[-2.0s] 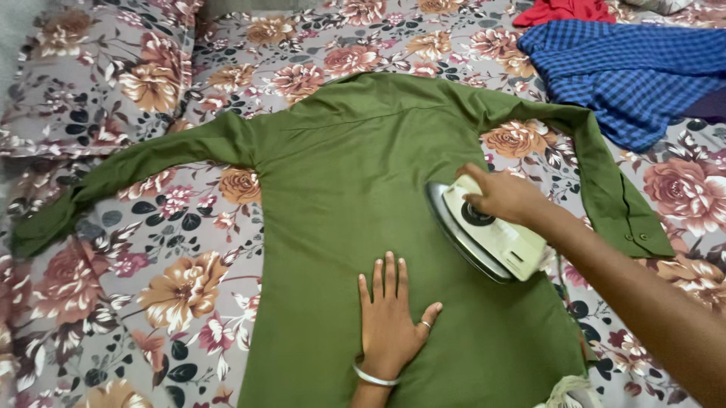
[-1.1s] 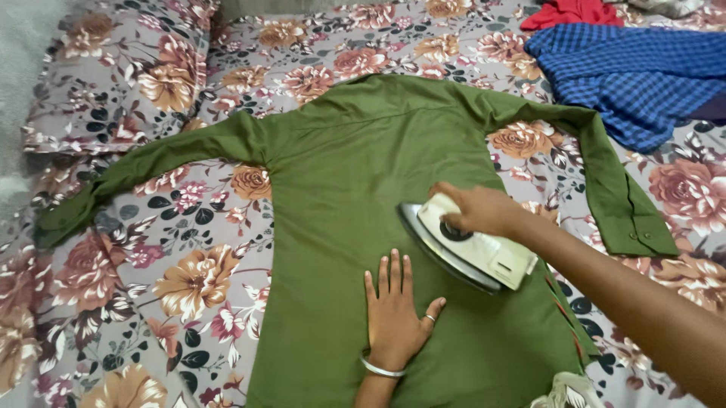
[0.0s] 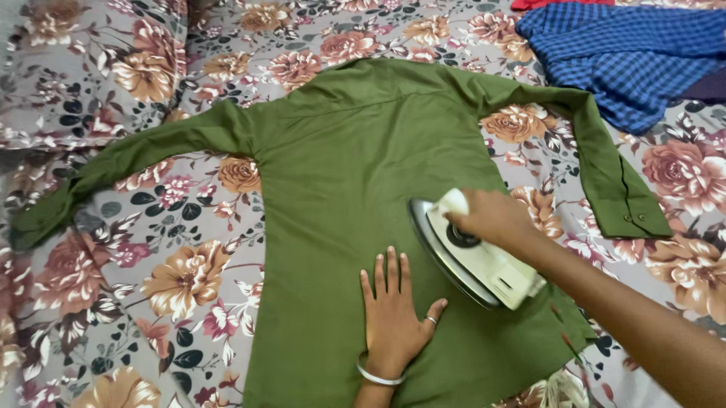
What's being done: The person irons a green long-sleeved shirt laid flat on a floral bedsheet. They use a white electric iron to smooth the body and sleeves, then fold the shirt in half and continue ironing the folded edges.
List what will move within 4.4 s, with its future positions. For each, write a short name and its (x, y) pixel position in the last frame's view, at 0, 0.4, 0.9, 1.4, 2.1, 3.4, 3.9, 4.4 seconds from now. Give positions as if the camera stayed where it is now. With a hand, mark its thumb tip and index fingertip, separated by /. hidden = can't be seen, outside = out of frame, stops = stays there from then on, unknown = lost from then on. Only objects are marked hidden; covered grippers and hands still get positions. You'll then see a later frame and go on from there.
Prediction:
white electric iron: (476, 252) (473, 249) (456, 236) (465, 258) (446, 263) (382, 269) (345, 252) (312, 239)
left hand: (444, 300)/(398, 255) (444, 305)/(398, 261) (442, 311)/(397, 269) (439, 311)/(393, 268) (433, 312)/(384, 271) (366, 309)/(309, 280) (358, 318)/(305, 288) (349, 313)/(292, 289)
right hand: (446, 219)/(461, 206) (442, 219)/(456, 209) (430, 200)/(446, 190) (434, 227)/(451, 217) (413, 232)/(431, 220) (345, 243)/(364, 228) (308, 226)/(328, 213) (275, 215)/(297, 203)

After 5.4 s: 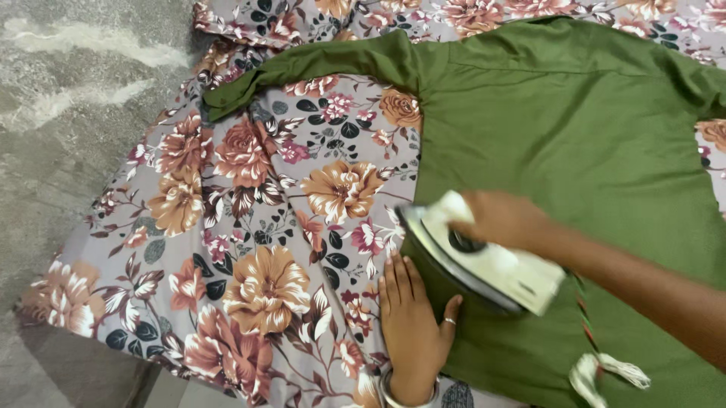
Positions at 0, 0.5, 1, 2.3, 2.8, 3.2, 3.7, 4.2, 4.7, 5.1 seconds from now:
white electric iron: (481, 256) (454, 244) (474, 304) (578, 340) (587, 289) (662, 330) (715, 348) outside outside outside
left hand: (458, 295)/(402, 258) (413, 301)/(388, 265) (391, 308)/(377, 281) (506, 308)/(484, 265) (545, 330)/(503, 271) (586, 337)/(558, 281) (601, 341)/(558, 284) (624, 347)/(594, 276) (698, 343)/(657, 278) (698, 343)/(657, 277)
right hand: (450, 227)/(464, 211) (419, 213)/(438, 200) (438, 277)/(456, 258) (537, 297)/(557, 278) (555, 240)/(559, 211) (628, 278)/(629, 245) (691, 296)/(693, 262) (715, 268)/(723, 236) outside outside

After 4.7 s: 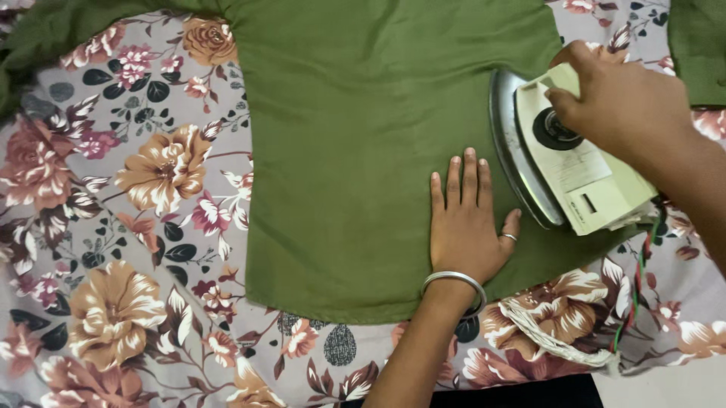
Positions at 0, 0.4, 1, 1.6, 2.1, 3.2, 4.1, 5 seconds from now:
white electric iron: (571, 151) (606, 177) (629, 165) (622, 179) (654, 180) outside outside outside
left hand: (516, 212)/(478, 160) (518, 212)/(480, 159) (511, 208)/(477, 155) (510, 215)/(476, 162) (558, 187)/(537, 117) outside outside outside
right hand: (550, 93)/(563, 59) (592, 120)/(611, 86) (627, 106)/(654, 73) (614, 120)/(633, 88) (653, 120)/(676, 83) outside outside outside

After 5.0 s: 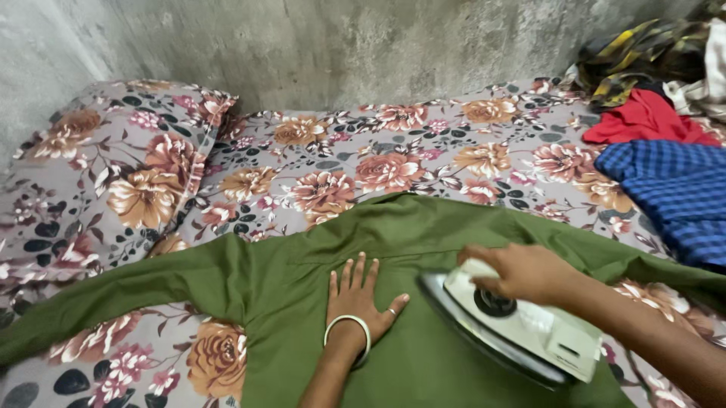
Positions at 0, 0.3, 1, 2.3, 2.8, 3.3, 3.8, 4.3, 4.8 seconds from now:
white electric iron: (510, 323) (473, 297) (439, 321) (403, 394) outside outside outside (476, 401) (521, 389)
left hand: (404, 297)/(371, 258) (380, 290)/(355, 251) (335, 323)/(301, 284) outside/(289, 359) outside outside outside/(329, 384) outside/(406, 395) outside
right hand: (473, 283)/(465, 262) (439, 263)/(429, 243) (402, 288)/(408, 256) (362, 352)/(370, 312) (333, 382)/(343, 335) outside/(366, 375) (409, 372)/(426, 327) (433, 334)/(461, 308) (484, 321)/(511, 300)

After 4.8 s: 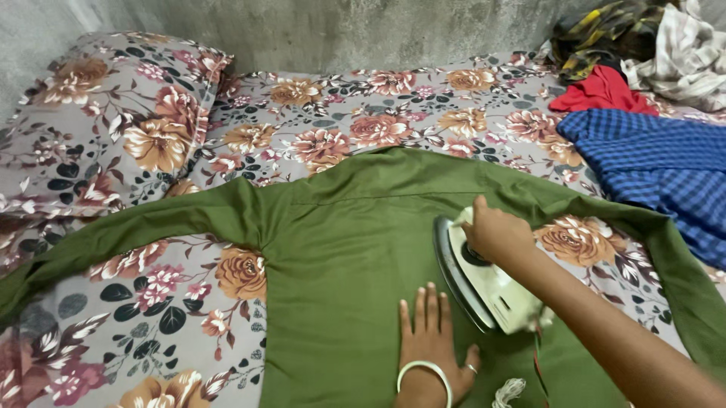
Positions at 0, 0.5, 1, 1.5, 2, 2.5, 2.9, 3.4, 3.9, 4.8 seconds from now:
white electric iron: (488, 274) (512, 268) (518, 287) (523, 301) (507, 317) (503, 334) (480, 333) (444, 330) (410, 323) (336, 329)
left hand: (473, 349)/(435, 292) (478, 354)/(441, 297) (481, 358)/(444, 299) (481, 361)/(440, 308) (483, 392)/(432, 333) (473, 405)/(412, 339) outside/(409, 344) outside/(378, 348) outside/(343, 353) outside/(290, 375)
right hand: (461, 226)/(483, 210) (485, 219)/(508, 203) (489, 238)/(510, 220) (494, 251)/(511, 225) (473, 272)/(484, 244) (469, 300)/(473, 269) (446, 305)/(447, 271) (410, 302)/(414, 270) (373, 300)/(376, 265) (293, 300)/(302, 265)

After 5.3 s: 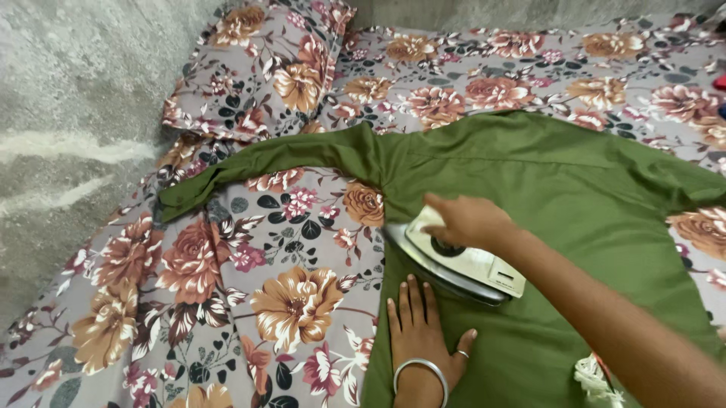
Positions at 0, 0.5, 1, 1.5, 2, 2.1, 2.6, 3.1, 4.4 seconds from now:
white electric iron: (456, 257) (483, 272) (595, 338) (638, 357) (678, 340) (717, 387) (706, 338) outside outside
left hand: (473, 330)/(421, 282) (469, 351)/(418, 294) (527, 366)/(493, 306) (556, 378)/(534, 313) (577, 384)/(550, 318) (590, 385)/(562, 317) outside/(632, 341) outside/(624, 356) outside
right hand: (425, 231)/(431, 204) (455, 235)/(467, 208) (565, 281)/(573, 241) (607, 302)/(610, 280) (653, 277)/(660, 254) (682, 321)/(687, 289) (680, 279)/(690, 258) outside outside

